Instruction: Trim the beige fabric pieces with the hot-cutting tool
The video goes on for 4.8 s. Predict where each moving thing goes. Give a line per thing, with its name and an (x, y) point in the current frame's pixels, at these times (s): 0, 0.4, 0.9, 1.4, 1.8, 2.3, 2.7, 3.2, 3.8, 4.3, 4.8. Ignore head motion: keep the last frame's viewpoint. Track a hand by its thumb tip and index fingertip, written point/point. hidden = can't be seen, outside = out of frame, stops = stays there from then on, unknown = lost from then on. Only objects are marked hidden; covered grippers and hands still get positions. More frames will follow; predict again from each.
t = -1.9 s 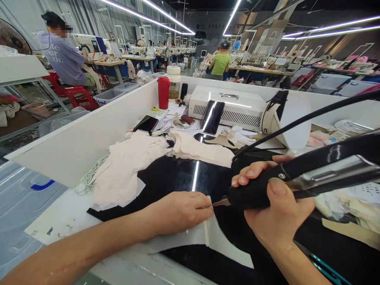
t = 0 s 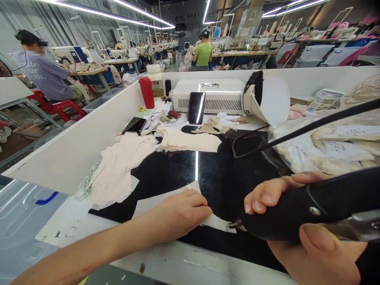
black hot-cutting tool: (330, 212) (335, 210) (297, 190) (275, 180) (260, 173) (253, 167) (281, 156) outside stops
beige fabric piece: (181, 206) (179, 206) (179, 208) (180, 208) (180, 209) (180, 208) (179, 208) (183, 212) (191, 151) (186, 143) (187, 141)
left hand: (204, 215)/(207, 217) (202, 219)/(204, 222) (203, 223)/(204, 223) (203, 224)/(205, 224) (204, 222)/(202, 224) (205, 223)/(203, 224) (202, 219)/(205, 218) (196, 199)/(194, 205) (179, 129)/(183, 126) (176, 136)/(173, 133) (131, 145)/(126, 141)
right hand: (304, 218)/(297, 180) (297, 219)/(293, 181) (267, 199)/(269, 170) (247, 187)/(256, 165) (243, 180)/(253, 158) (233, 174)/(245, 154) (237, 165)/(253, 147) (263, 200)/(259, 203) (195, 152)/(195, 154) (201, 136)/(202, 134) (198, 144)/(197, 141)

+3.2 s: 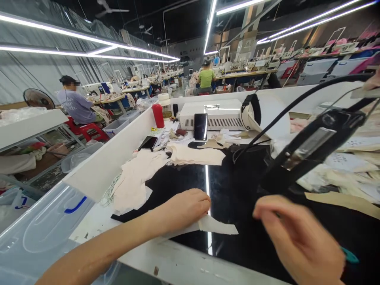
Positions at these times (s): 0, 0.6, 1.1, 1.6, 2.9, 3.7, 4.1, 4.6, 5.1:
black hot-cutting tool: (309, 150) (309, 150) (309, 150) (309, 150) (309, 150) (309, 150) (309, 150) (309, 150) (326, 163)
beige fabric piece: (193, 222) (198, 164) (193, 157) stops
beige fabric piece: hidden hidden hidden (145, 173) (185, 207) (200, 200) (194, 202) stops
left hand: (205, 211)/(204, 216) (187, 146)/(191, 142) (185, 151)/(182, 149) (145, 160)/(141, 157) (201, 183)/(187, 188) (211, 221)/(205, 211) (219, 236)/(209, 220) (215, 232)/(215, 220) (218, 227)/(213, 230)
right hand: (258, 203)/(258, 207) (202, 165)/(202, 167) (207, 151)/(208, 149) (205, 158)/(204, 156) (184, 202)/(189, 205) (213, 189)/(199, 188) (233, 181)/(213, 172) (236, 202)/(213, 196) (273, 173)/(298, 141)

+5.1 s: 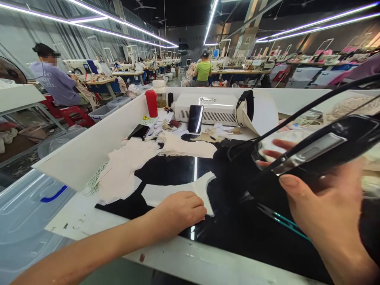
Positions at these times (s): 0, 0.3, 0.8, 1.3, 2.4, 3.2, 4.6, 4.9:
black hot-cutting tool: (315, 158) (309, 161) (295, 178) (278, 176) (264, 178) (260, 179) (270, 172) (270, 170)
left hand: (205, 216)/(199, 219) (204, 212)/(205, 223) (208, 212)/(206, 218) (211, 213)/(210, 218) (205, 208)/(209, 213) (211, 210)/(210, 215) stops
right hand: (264, 166)/(291, 137) (253, 167)/(272, 146) (250, 189)/(259, 166) (240, 187)/(254, 166) (239, 186)/(254, 168) (240, 187)/(256, 168) (244, 179)/(259, 164) (241, 181)/(254, 165)

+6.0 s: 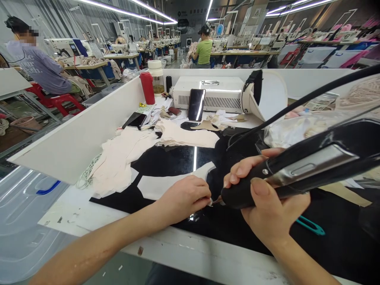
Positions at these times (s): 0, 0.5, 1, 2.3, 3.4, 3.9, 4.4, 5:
black hot-cutting tool: (306, 165) (313, 161) (319, 159) (289, 144) (293, 143) (291, 141) (300, 142) (305, 145)
beige fabric piece: (178, 184) (177, 183) (177, 186) (172, 199) stops
left hand: (210, 200)/(208, 203) (210, 197)/(208, 201) (203, 212)/(207, 212) (217, 184)/(214, 197) (216, 187)/(212, 195) stops
right hand: (247, 175)/(263, 158) (255, 169)/(268, 153) (259, 163)/(274, 150) (244, 148)/(259, 144) (253, 146)/(261, 136) (247, 146)/(259, 140) (253, 146)/(267, 141) (257, 150)/(271, 143)

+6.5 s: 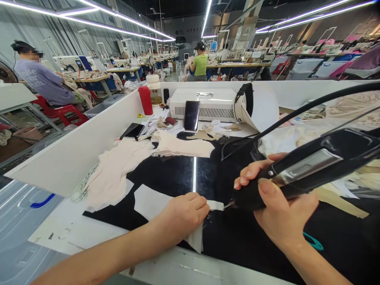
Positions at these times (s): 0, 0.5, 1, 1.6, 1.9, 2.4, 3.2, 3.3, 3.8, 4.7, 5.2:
black hot-cutting tool: (306, 169) (307, 170) (299, 164) (279, 154) (291, 154) (295, 155) (296, 163) (296, 163) (315, 180) (309, 201) (283, 167)
beige fabric piece: (175, 211) (176, 211) (176, 211) (174, 211) (173, 211) (173, 212) (172, 211) (173, 212) (178, 209) (179, 206) (181, 204)
left hand: (197, 208)/(204, 217) (216, 221)/(205, 214) (219, 231)/(208, 208) (220, 229)/(211, 205) (220, 229)/(210, 205) (220, 226)/(210, 205) (219, 226)/(210, 207) (216, 220)/(210, 207) (178, 220)/(198, 221) (218, 247)/(209, 213) (225, 258)/(210, 214)
right hand: (254, 175)/(267, 161) (256, 176)/(269, 162) (250, 170)/(269, 156) (235, 162)/(249, 151) (242, 159)/(258, 150) (245, 160)/(261, 151) (250, 167)/(264, 157) (247, 167)/(263, 157) (255, 182)/(272, 170) (260, 202)/(276, 184) (240, 171)/(257, 160)

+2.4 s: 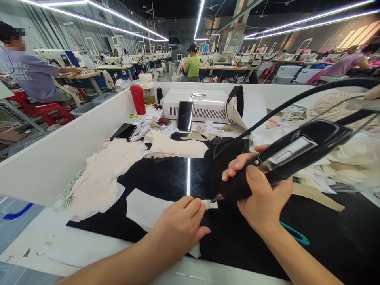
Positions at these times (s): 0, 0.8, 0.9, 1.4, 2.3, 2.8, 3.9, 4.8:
black hot-cutting tool: (286, 157) (287, 164) (288, 164) (306, 181) (302, 202) (276, 169) (258, 165) (239, 157)
beige fabric piece: (167, 215) (166, 215) (167, 215) (172, 213) (174, 209) (175, 207) (174, 208) (172, 208)
left hand: (214, 228)/(205, 207) (214, 227)/(204, 208) (210, 222)/(205, 208) (172, 224)/(193, 224) (212, 249)/(203, 215) (220, 260)/(205, 216) (214, 257)/(204, 216) (210, 249)/(205, 215)
right hand: (240, 162)/(254, 153) (245, 169)/(257, 159) (241, 169)/(256, 158) (250, 185)/(265, 171) (255, 205)/(269, 185) (235, 174)/(250, 161) (219, 170)/(232, 158) (203, 163)/(218, 157)

